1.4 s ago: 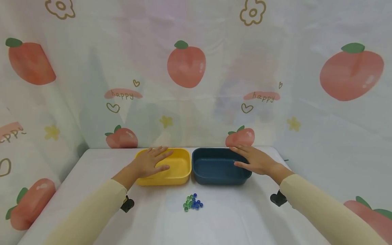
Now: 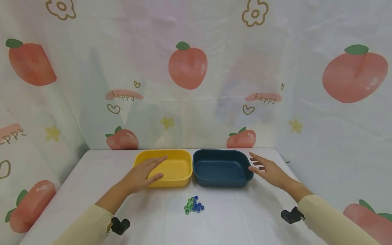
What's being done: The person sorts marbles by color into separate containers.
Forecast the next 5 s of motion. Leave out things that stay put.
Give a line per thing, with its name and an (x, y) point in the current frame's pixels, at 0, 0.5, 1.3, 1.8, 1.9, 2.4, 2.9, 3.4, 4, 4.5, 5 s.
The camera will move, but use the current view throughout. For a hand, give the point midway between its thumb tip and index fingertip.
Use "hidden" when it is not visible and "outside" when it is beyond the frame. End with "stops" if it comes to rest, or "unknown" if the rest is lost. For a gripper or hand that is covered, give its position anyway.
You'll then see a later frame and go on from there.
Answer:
left hand: (173, 166) (173, 170) (172, 176) (175, 180) (175, 181) (179, 184) (181, 185) (183, 187) (185, 190) (190, 191) (194, 193)
right hand: (256, 160) (258, 164) (258, 170) stops

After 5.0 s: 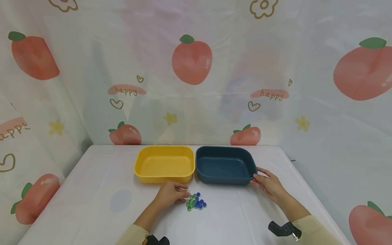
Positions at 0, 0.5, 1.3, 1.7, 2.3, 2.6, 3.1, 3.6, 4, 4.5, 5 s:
green glass marble: (192, 197) (192, 197) (192, 197) (191, 196) (194, 191) (195, 188) (197, 181) (198, 175) (199, 172) stops
left hand: (197, 191) (199, 193) (200, 195) (199, 194) (200, 187) (202, 184) (204, 175) (204, 170) (205, 168) stops

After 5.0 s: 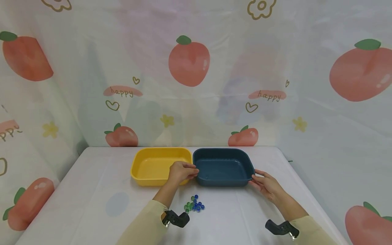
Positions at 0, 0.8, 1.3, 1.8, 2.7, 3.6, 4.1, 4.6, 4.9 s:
green glass marble: (198, 171) hidden hidden hidden hidden (221, 164) stops
green glass marble: (192, 198) (192, 198) (192, 198) (192, 198) (193, 198) (193, 195) (196, 187) (197, 178) (197, 174)
left hand: (204, 168) (198, 176) (196, 187) (199, 192) (200, 196) (200, 191) (202, 182) (203, 174) (203, 170)

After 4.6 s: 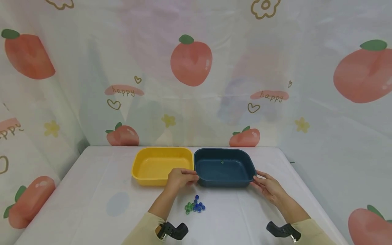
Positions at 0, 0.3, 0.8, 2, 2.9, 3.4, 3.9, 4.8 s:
green glass marble: (198, 178) (198, 175) (198, 172) (232, 179) (232, 179) (232, 179) hidden hidden
left hand: (204, 174) (204, 171) (204, 170) (205, 170) (199, 183) (193, 198) (194, 204) (194, 205)

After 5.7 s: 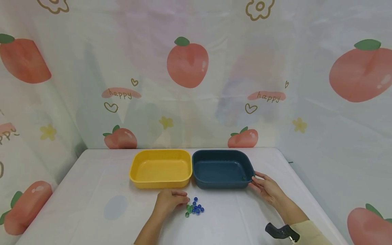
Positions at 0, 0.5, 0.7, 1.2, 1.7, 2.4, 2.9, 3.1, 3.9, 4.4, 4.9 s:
green glass marble: (188, 200) (188, 191) (189, 188) (190, 180) (192, 175) (196, 174) (197, 175) (209, 180) stops
left hand: (195, 197) (195, 188) (196, 184) (197, 176) (199, 172) (202, 171) (203, 171) (202, 172) (197, 189) (194, 202) (195, 204)

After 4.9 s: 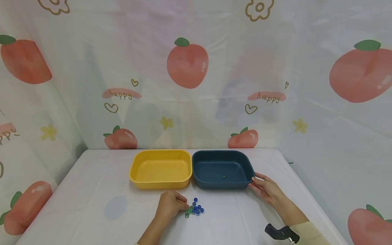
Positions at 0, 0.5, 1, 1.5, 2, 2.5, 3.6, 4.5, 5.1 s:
green glass marble: (188, 207) (188, 207) (188, 207) (187, 205) (190, 197) (193, 185) (197, 175) (220, 181) (220, 181)
left hand: (195, 205) (195, 205) (195, 205) (195, 202) (196, 193) (199, 181) (202, 171) (202, 173) (197, 186)

